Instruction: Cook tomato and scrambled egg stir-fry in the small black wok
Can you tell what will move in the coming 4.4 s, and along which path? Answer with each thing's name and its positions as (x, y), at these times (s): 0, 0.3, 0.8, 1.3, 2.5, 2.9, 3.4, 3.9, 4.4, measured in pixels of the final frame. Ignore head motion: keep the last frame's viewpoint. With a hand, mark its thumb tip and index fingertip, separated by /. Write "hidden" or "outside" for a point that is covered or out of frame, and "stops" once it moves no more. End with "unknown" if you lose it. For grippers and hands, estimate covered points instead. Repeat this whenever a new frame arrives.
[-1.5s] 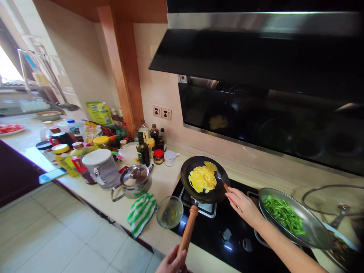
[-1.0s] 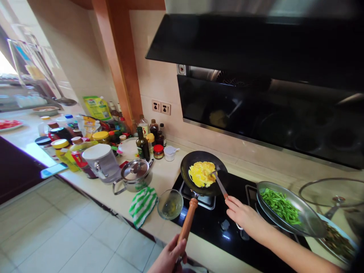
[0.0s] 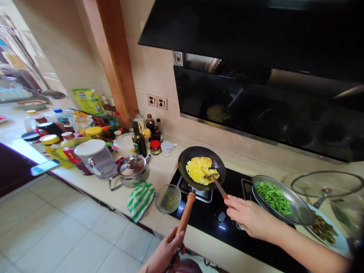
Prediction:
metal spatula with wooden handle: (219, 187) (222, 175) (219, 177) (213, 167) (209, 167) (217, 182) (221, 175) (210, 180) (214, 174)
right hand: (239, 210)/(231, 214) (239, 195)/(229, 199) (232, 194)/(227, 200) (223, 183)/(216, 186) (215, 179)/(209, 180) (234, 195)/(227, 198) (230, 158)/(234, 161) (217, 180)/(219, 187) (226, 178)/(227, 180)

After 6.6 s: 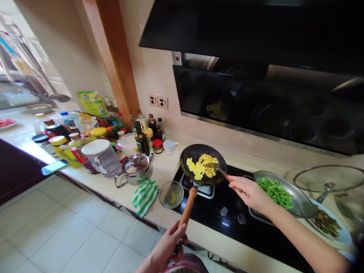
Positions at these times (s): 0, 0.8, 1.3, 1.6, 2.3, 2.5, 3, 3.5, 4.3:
metal spatula with wooden handle: (223, 173) (227, 184) (216, 180) (219, 168) (224, 175) (223, 183) (219, 164) (226, 158) (216, 176)
small clear glass bowl: (171, 195) (171, 195) (171, 195) (171, 195) (171, 195) (171, 195) (162, 196) (159, 191) (163, 192)
right hand: (234, 186)/(228, 187) (249, 199)/(242, 204) (229, 190)/(224, 194) (229, 183)/(223, 185) (241, 196)/(232, 195) (244, 201)/(235, 200) (229, 175)/(225, 173) (236, 158)/(237, 159) (232, 189)/(226, 194)

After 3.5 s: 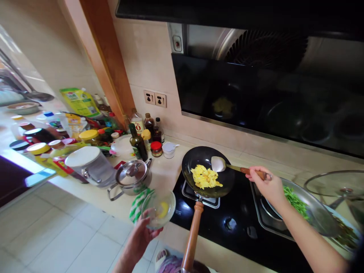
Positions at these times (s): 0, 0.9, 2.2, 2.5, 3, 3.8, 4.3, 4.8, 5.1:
metal spatula with wooden handle: (237, 168) (226, 192) (221, 168) (220, 199) (232, 196) (242, 168) (221, 175) (225, 188) (237, 193)
small clear glass bowl: (159, 208) (164, 210) (161, 220) (162, 215) (166, 215) (163, 216) (161, 204) (164, 212) (166, 216)
scrambled eggs: (205, 177) (211, 181) (202, 173) (208, 182) (209, 183) (204, 175) (198, 170) (200, 173) (202, 174)
left hand: (153, 218)/(151, 207) (159, 222)/(156, 211) (156, 230)/(151, 219) (157, 226)/(153, 215) (161, 225)/(156, 214) (158, 226)/(153, 215) (156, 216)/(151, 201) (160, 222)/(153, 210) (163, 226)/(154, 213)
right hand: (249, 170)/(249, 171) (247, 211)/(239, 217) (241, 165)/(240, 166) (246, 224)/(232, 221) (262, 230)/(245, 229) (252, 166)/(252, 166) (239, 180)/(236, 180) (254, 211)/(242, 214) (266, 211)/(257, 220)

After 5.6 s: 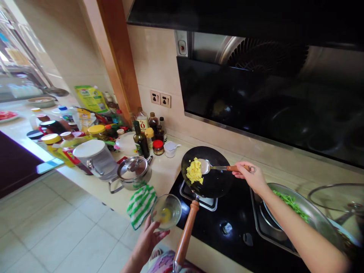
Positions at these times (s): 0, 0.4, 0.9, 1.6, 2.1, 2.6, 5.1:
metal spatula with wooden handle: (222, 168) (212, 180) (231, 177) (215, 176) (231, 170) (239, 167) (259, 168)
small clear glass bowl: (166, 212) (171, 207) (172, 206) (173, 205) (173, 205) (173, 205) (195, 164)
scrambled eggs: (195, 171) (195, 176) (199, 174) (202, 178) (199, 174) (200, 177) (194, 164)
left hand: (162, 221)/(156, 210) (167, 215)/(162, 205) (170, 214)/(167, 205) (187, 230)/(189, 235) (197, 217)/(198, 226) (200, 219)/(198, 226) (192, 169)/(189, 165)
right hand: (237, 164)/(237, 165) (228, 197)/(220, 196) (242, 180)/(238, 181) (228, 180)/(224, 183) (241, 166)/(239, 167) (247, 160)/(246, 163) (288, 197)/(283, 192)

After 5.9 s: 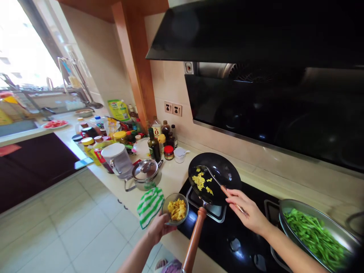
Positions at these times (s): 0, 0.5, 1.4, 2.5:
small black wok with wooden handle: (214, 179) (215, 178) (171, 183) (166, 187)
metal spatula with wooden handle: (218, 183) (224, 196) (200, 213) (198, 244)
left hand: (173, 218)/(170, 209) (194, 227)/(194, 235) (160, 272)/(154, 264) (134, 264)/(137, 256)
right hand: (232, 206)/(226, 202) (236, 222)/(233, 214) (220, 233)/(215, 220) outside/(210, 261)

